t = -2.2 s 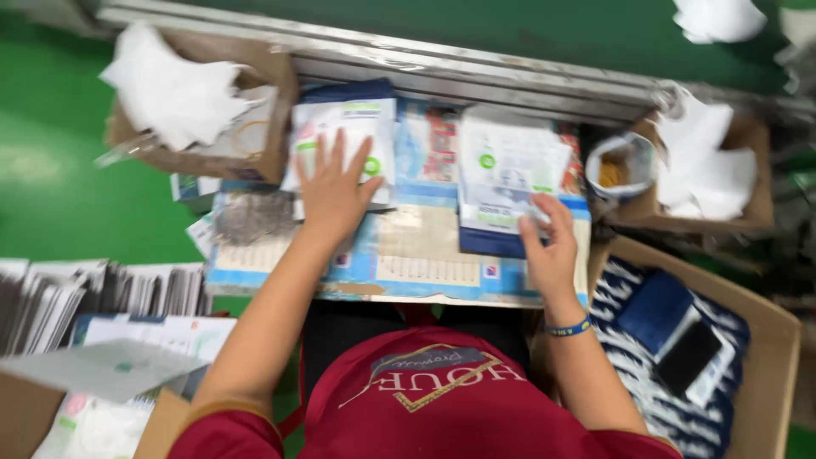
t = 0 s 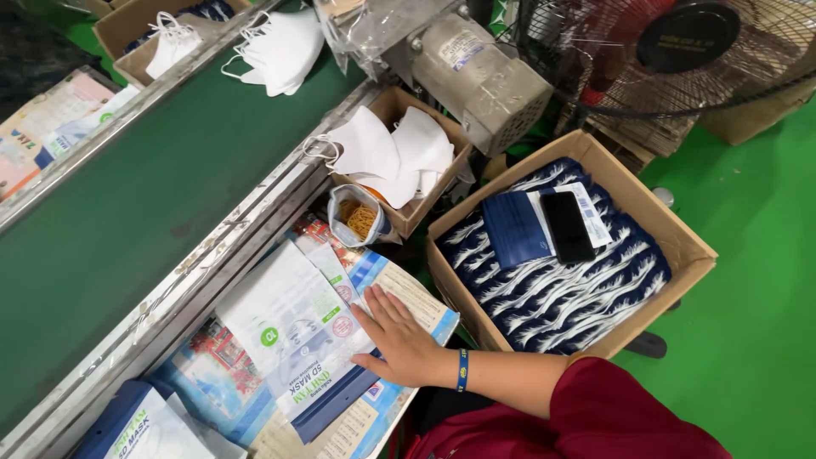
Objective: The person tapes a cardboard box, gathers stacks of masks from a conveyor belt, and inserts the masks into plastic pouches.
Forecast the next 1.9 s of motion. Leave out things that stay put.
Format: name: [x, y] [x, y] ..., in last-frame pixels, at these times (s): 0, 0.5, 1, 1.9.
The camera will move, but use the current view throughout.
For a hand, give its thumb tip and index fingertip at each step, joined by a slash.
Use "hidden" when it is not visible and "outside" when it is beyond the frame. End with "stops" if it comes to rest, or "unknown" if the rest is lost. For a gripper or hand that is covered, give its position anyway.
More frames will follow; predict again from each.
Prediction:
stack of white masks: [282, 50] [282, 50] [282, 50] [77, 238]
right hand: [357, 360]/[357, 305] [351, 356]/[350, 303] [279, 287]/[255, 237] [126, 219]/[129, 180]

